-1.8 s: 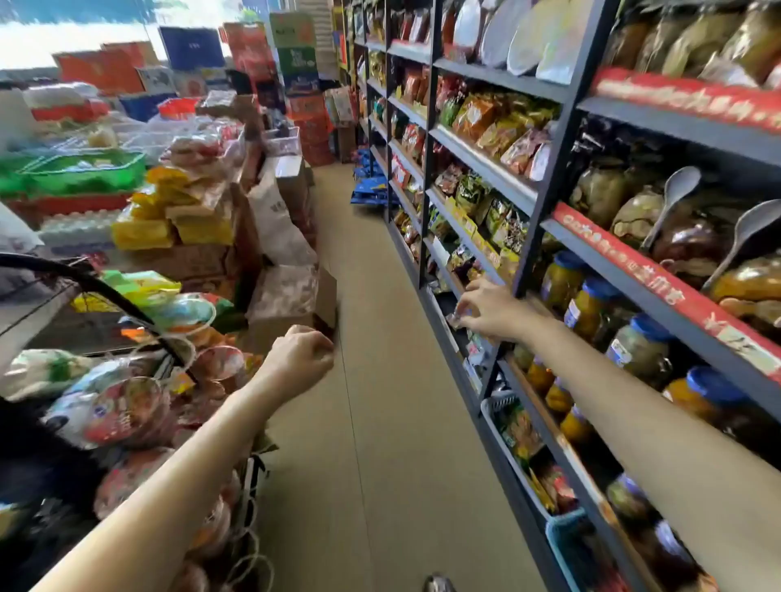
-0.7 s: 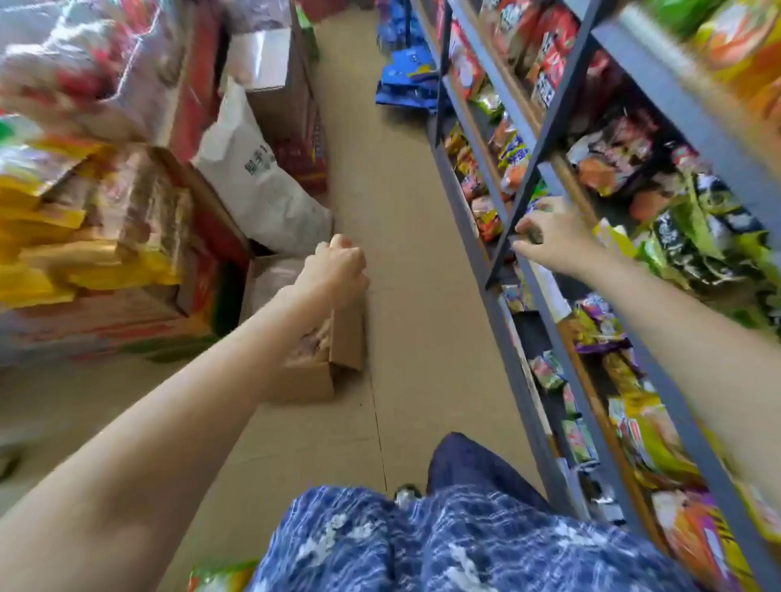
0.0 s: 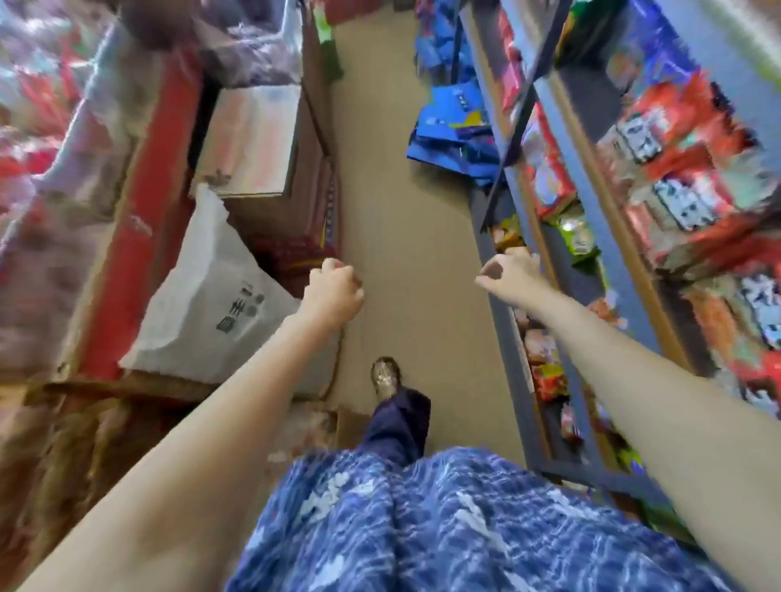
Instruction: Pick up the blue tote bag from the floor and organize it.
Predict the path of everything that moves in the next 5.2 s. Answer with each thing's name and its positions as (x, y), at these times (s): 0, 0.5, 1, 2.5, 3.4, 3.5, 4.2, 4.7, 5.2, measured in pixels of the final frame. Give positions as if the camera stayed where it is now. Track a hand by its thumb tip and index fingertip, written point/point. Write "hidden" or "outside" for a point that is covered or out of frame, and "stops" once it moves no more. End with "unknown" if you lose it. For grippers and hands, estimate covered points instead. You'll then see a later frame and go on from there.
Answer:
left hand: (353, 291)/(354, 284) (333, 56)/(335, 59) outside outside outside outside outside outside outside
right hand: (475, 276)/(482, 274) (443, 46)/(449, 48) outside outside outside/(422, 0) (424, 2)/(430, 6) outside (427, 11)/(442, 6) (426, 1)/(436, 1)

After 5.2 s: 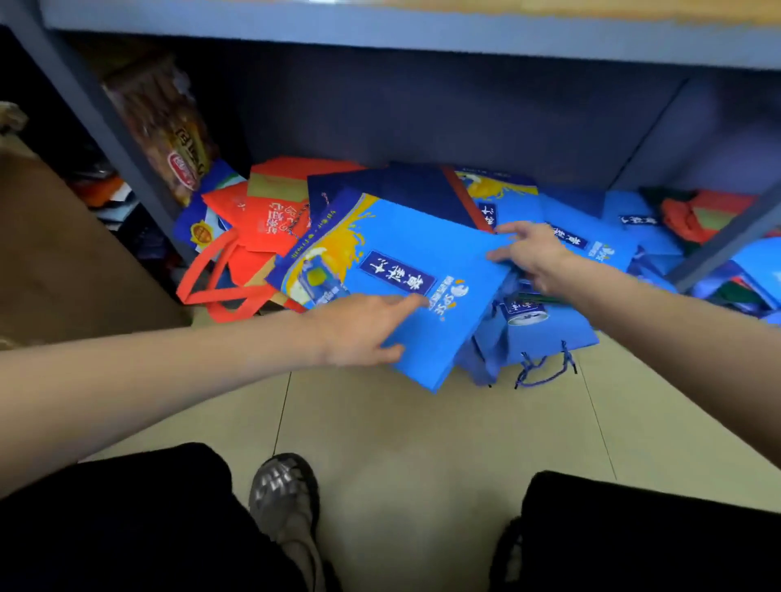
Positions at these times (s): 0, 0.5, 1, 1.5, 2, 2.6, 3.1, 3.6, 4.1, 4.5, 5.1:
blue pear juice tote bag: (393, 278) (600, 311) (509, 233) (276, 297) (196, 426) (233, 462) stops
blue pear juice tote bag: (500, 203) (500, 203) (500, 203) (500, 203) (500, 203) (500, 203) (500, 203) (527, 221) (569, 244) (436, 257) (209, 299)
left hand: (404, 347)/(426, 298) (485, 324)/(522, 252) (400, 269)/(412, 223) (240, 290)/(214, 290) (167, 438)/(124, 445) (266, 389)/(260, 356) (447, 297)/(454, 267) (460, 280)/(459, 251) (487, 285)/(460, 274) (373, 266)/(356, 272) (140, 330)/(121, 338)
right hand: (485, 259)/(493, 232) (756, 291)/(752, 258) (643, 236)/(611, 207) (339, 319)/(352, 285) (258, 478)/(254, 420) (368, 358)/(346, 326) (527, 283)/(547, 266) (576, 247)/(584, 221) (658, 240)/(637, 207) (523, 237)/(525, 237) (267, 346)/(270, 292)

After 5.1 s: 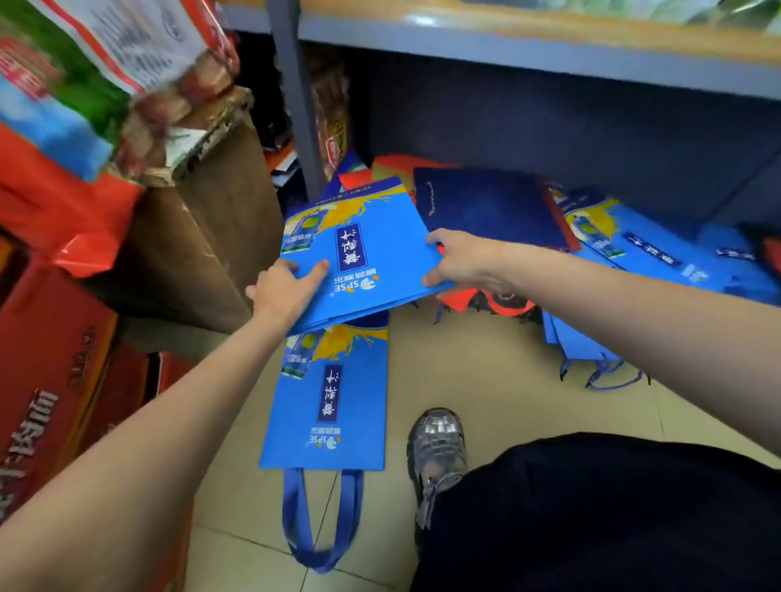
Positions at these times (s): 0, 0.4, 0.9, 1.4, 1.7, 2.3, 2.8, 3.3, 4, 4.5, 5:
blue pear juice tote bag: (356, 250) (331, 325) (335, 382) (389, 354) stops
blue pear juice tote bag: (649, 250) (649, 250) (649, 250) (649, 250) (649, 250) (650, 254) (587, 280) (560, 302) (480, 331) (387, 301) (305, 407)
left hand: (323, 258)/(298, 265) (298, 343)/(275, 336) (302, 377)/(279, 387) (378, 316)/(361, 302) (537, 261)/(535, 239) (560, 287)/(566, 265) (522, 269)/(518, 256) (532, 294)/(509, 262) (455, 319)/(431, 280) (354, 305)/(317, 286) (289, 383)/(261, 360)
right hand: (424, 282)/(423, 245) (378, 404)/(370, 360) (378, 443)/(370, 411) (467, 310)/(467, 287) (614, 293)/(626, 262) (682, 309)/(664, 279) (602, 296)/(624, 275) (587, 331)/(634, 312) (529, 333)/(559, 326) (442, 313)/(457, 291) (352, 374)/(366, 351)

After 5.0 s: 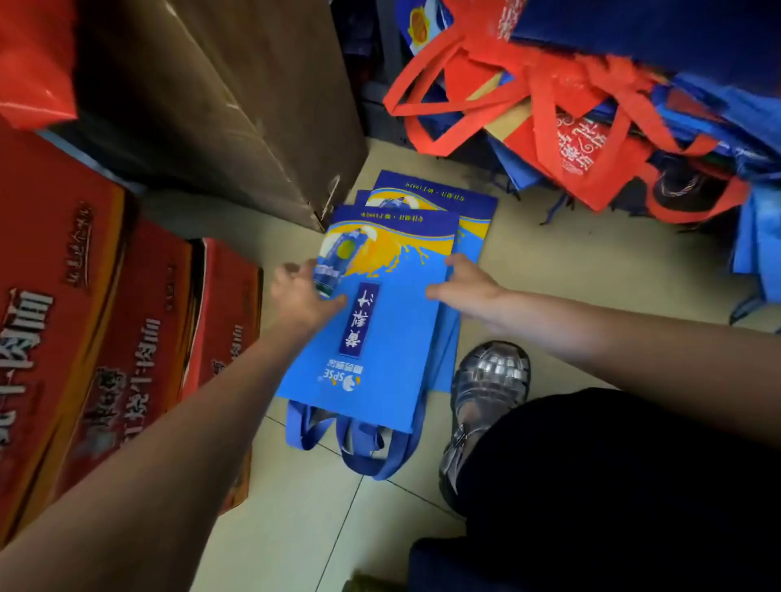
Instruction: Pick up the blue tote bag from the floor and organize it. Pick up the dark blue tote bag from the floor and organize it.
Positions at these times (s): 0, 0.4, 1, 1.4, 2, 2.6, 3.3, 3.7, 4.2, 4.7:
blue pear juice tote bag: (366, 311) (384, 317) (384, 317) (384, 317) (384, 317) (384, 317) (384, 317) hidden hidden hidden
navy gift bag with red stripe: (659, 34) (659, 34) outside outside outside outside outside outside outside outside
light blue almond drink bag: (738, 112) (738, 112) (738, 112) (738, 112) (738, 112) (738, 112) (738, 112) outside outside outside
left hand: (343, 291)/(311, 258) (460, 168)/(451, 125) (589, 88)/(594, 57) (555, 101)/(562, 56) (617, 33)/(631, 17) (778, 120)/(756, 77) outside outside outside outside
right hand: (422, 288)/(443, 258) (598, 160)/(596, 132) (670, 89)/(717, 44) (673, 70)/(717, 14) outside outside outside outside outside outside

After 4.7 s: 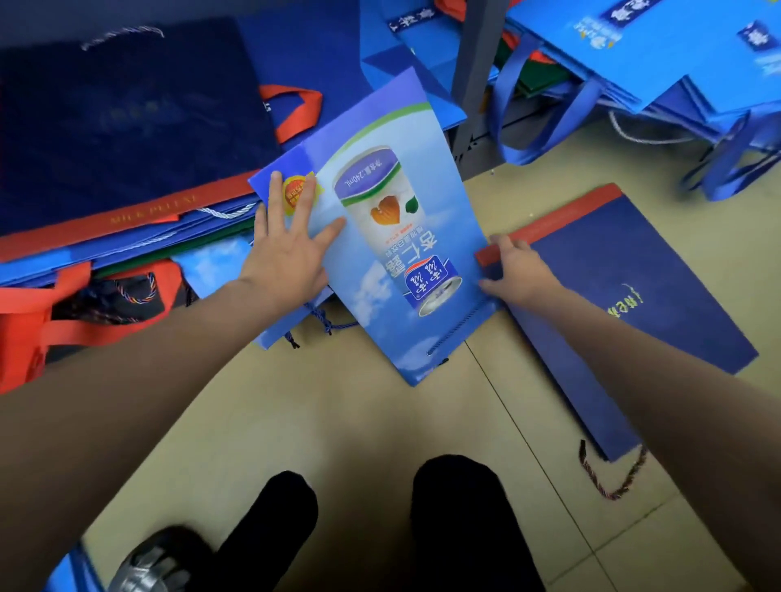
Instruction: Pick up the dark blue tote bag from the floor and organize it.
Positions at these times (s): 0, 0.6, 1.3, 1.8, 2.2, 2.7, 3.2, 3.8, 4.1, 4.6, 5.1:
light blue almond drink bag: (384, 229) (219, 175) (462, 377) (331, 458) stops
light blue almond drink bag with woman's portrait: (220, 262) (220, 262) (220, 262) (290, 260) (371, 295) (494, 314) (591, 321) (575, 333) (539, 319) (369, 337) (369, 337)
light blue almond drink bag: hidden hidden hidden (225, 325) (225, 325) (225, 325) (352, 280) (340, 277) (309, 308) (269, 326) (492, 333)
left hand: (324, 260)/(339, 209) (207, 199)/(182, 125) (323, 314)/(318, 250) (246, 256)/(254, 212) (222, 259)/(252, 205) (245, 355)/(274, 294) (302, 300)/(353, 281) (282, 326)/(292, 294) (229, 306)/(245, 278) (237, 326)/(216, 289) (311, 321)/(302, 303)
right hand: (484, 280)/(493, 232) (429, 100)/(427, 47) (550, 297)/(552, 265) (373, 231)/(378, 205) (455, 288)/(471, 270) (556, 251)/(534, 210) (669, 275)/(650, 218) (647, 299)/(625, 246) (595, 285)/(578, 236) (392, 268)/(405, 224) (537, 269)/(510, 215)

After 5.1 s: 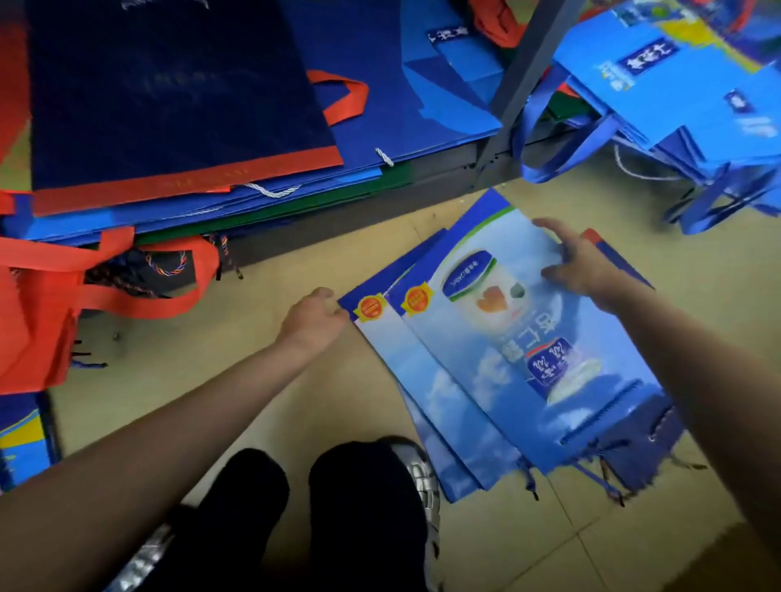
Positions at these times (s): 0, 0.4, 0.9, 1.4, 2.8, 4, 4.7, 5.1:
light blue almond drink bag: (519, 330) (475, 369) (467, 367) (630, 411) (630, 411) (630, 411) (630, 411) (558, 340)
navy gift bag with red stripe: (181, 95) (181, 95) (181, 95) (170, 86) (519, 295) (776, 271) (613, 336) (630, 314)
left hand: (342, 307)/(329, 289) (392, 330)/(368, 307) (340, 307)/(344, 266) (153, 196)/(152, 157) (407, 307)/(430, 254) (484, 273)/(488, 240) (387, 354)/(429, 331) (342, 346)/(375, 315)
right hand: (550, 276)/(531, 226) (470, 329)/(496, 275) (455, 346)/(464, 287) (330, 156)/(351, 133) (629, 266)/(653, 229) outside (500, 353)/(510, 300) (463, 307)/(487, 250)

